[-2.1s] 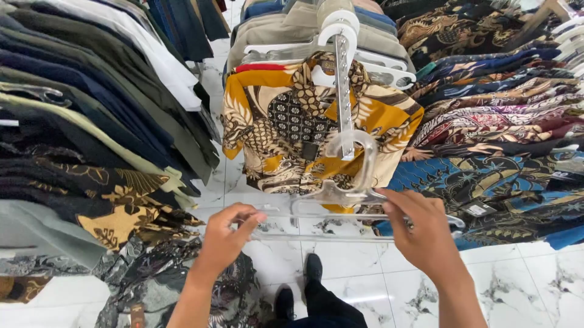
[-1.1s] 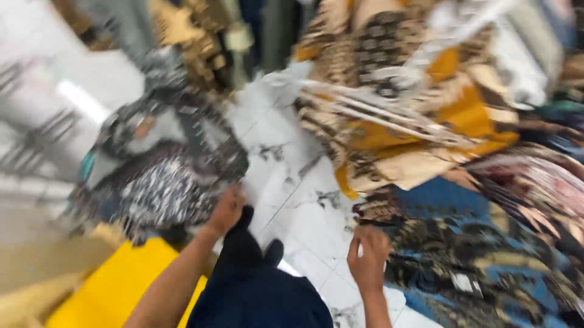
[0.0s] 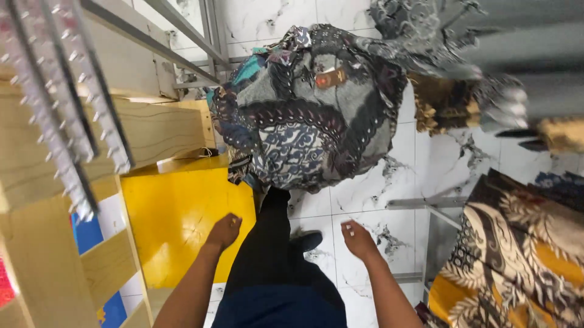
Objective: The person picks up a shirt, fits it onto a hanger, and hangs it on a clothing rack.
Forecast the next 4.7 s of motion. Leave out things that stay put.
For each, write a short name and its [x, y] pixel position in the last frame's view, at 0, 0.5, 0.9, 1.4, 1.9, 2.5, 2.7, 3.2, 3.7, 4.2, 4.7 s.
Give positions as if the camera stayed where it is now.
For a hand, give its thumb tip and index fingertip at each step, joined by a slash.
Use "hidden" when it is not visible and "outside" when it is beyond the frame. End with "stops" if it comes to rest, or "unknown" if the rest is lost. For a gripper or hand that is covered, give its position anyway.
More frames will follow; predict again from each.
gray and black batik shirt: [310, 109] [310, 109] [329, 109] [332, 103] [326, 119] [325, 226] [326, 290] outside outside outside outside
left hand: [242, 218]/[239, 221] [264, 77]/[264, 82] [290, 57]/[281, 68] [300, 68]/[296, 69] [299, 139]/[303, 133] [287, 292]/[300, 290] outside outside outside outside outside
right hand: [343, 226]/[341, 225] [321, 126]/[319, 123] [314, 128]/[312, 122] [323, 129]/[320, 128] [343, 95]/[328, 79] [353, 293]/[348, 280] outside outside outside outside outside

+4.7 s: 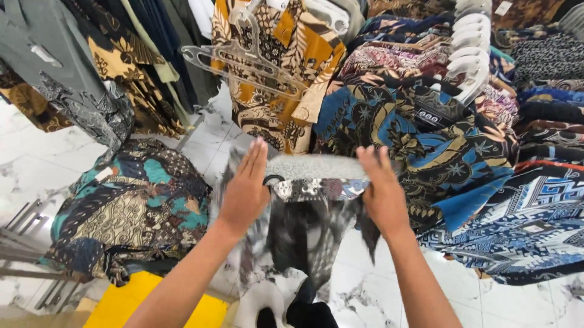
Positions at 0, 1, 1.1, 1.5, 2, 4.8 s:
gray and black batik shirt: [306, 210] [288, 188] [286, 194] [307, 146] [304, 204] [330, 220]
left hand: [259, 191]/[268, 153] [242, 246]/[249, 243] [254, 248]/[252, 247] [273, 160]/[254, 125] [277, 221]/[269, 219] [310, 220]/[314, 211]
right hand: [367, 191]/[355, 155] [327, 241]/[323, 239] [323, 243]/[321, 245] [362, 145]/[353, 115] [344, 191]/[328, 171] unknown

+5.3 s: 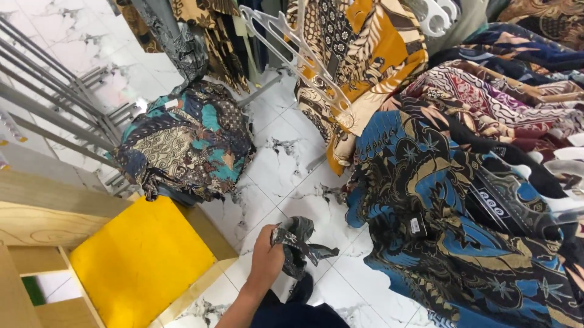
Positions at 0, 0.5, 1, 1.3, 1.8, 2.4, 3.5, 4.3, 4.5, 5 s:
clear plastic hanger: [297, 53] [297, 53] [297, 53] [297, 53] [297, 53] [296, 55] [260, 109] [266, 119] [266, 115] [263, 110]
gray and black batik shirt: [297, 244] [289, 233] [279, 182] [265, 133] [251, 105] [237, 84] [229, 80] [248, 114] [249, 110] [239, 105]
left hand: [276, 245]/[285, 234] [276, 229]/[279, 216] [260, 170]/[255, 155] [250, 125]/[251, 119] [250, 94]/[249, 93] [230, 72]/[234, 72] [247, 107]/[256, 89] [251, 108]/[254, 100] [251, 101]/[250, 93] [245, 87]/[245, 79]

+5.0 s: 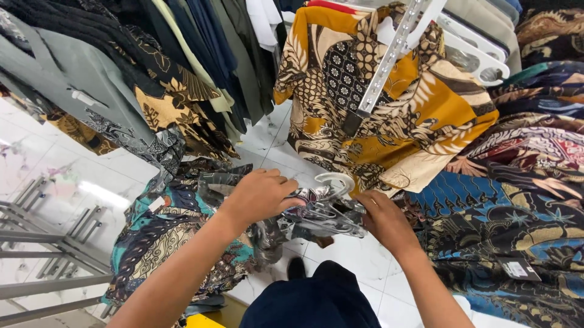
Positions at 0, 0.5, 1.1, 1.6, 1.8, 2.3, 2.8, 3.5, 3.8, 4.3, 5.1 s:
clear plastic hanger: [315, 208] [323, 186] [356, 214] [353, 146] [353, 144] [350, 140] [348, 138] [344, 141] [343, 156] [352, 157] [352, 157]
gray and black batik shirt: [292, 219] [327, 216] [367, 231] [343, 200] [339, 195] [341, 171] [344, 171] [331, 171] [331, 179] [328, 182] [332, 179]
left hand: [302, 203]/[291, 188] [320, 190]/[309, 177] [343, 218]/[340, 195] [336, 138]/[335, 123] [331, 138]/[332, 125] [298, 121]/[305, 126] [292, 121]/[297, 124] [272, 148]/[261, 135] [241, 153]/[245, 147] [238, 173]/[219, 158] [291, 218]/[296, 208]
right hand: [365, 217]/[355, 197] [354, 233]/[367, 191] [407, 232]/[405, 220] [403, 170]/[410, 175] [407, 170]/[407, 178] [401, 149]/[407, 176] [391, 141]/[393, 161] [418, 183]/[423, 180] [450, 216]/[447, 213] [404, 250]/[422, 257] [334, 217]/[333, 213]

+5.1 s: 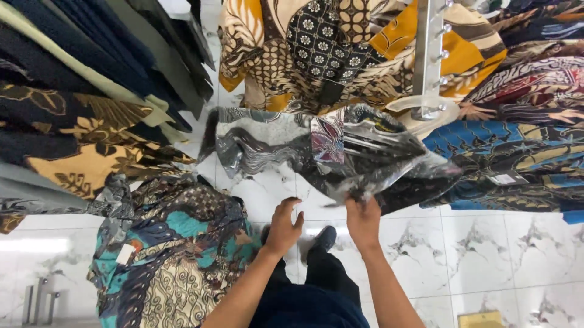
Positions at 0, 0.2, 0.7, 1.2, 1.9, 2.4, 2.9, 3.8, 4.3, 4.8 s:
gray and black batik shirt: [333, 159] [327, 165] [336, 176] [339, 198] [373, 230] [380, 228] [384, 230] [398, 229] [390, 216] [369, 195]
left hand: [301, 212]/[301, 200] [308, 216]/[309, 195] [305, 255]/[308, 254] [353, 321]/[348, 308] outside outside outside/[392, 319] outside/[403, 320] [419, 314]/[414, 309] [408, 291]/[406, 289]
right hand: [352, 199]/[349, 194] [348, 222]/[344, 218] [371, 227]/[389, 229] [377, 304]/[377, 298] [404, 322]/[400, 320] [420, 325]/[410, 318] outside [430, 324]/[424, 324] [417, 305]/[403, 296] [408, 285]/[404, 286]

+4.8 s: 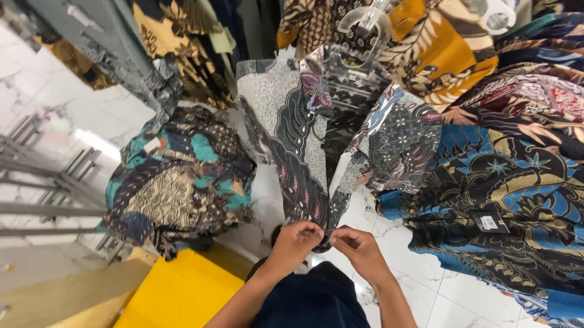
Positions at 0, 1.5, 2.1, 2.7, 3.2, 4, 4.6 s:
gray and black batik shirt: [333, 141] [352, 186] [341, 177] [336, 177] [340, 168] [335, 186] [338, 173]
left hand: [324, 234]/[325, 236] [352, 312]/[353, 299] [336, 291]/[337, 291] [329, 279]/[330, 279] [324, 214]/[323, 204] [333, 260]/[342, 249] [344, 261]/[344, 242]
right hand: [331, 239]/[327, 240] [360, 296]/[357, 298] [348, 285]/[345, 270] [362, 253]/[360, 254] [352, 270]/[349, 274] [346, 266]/[344, 251] [347, 255]/[346, 248]

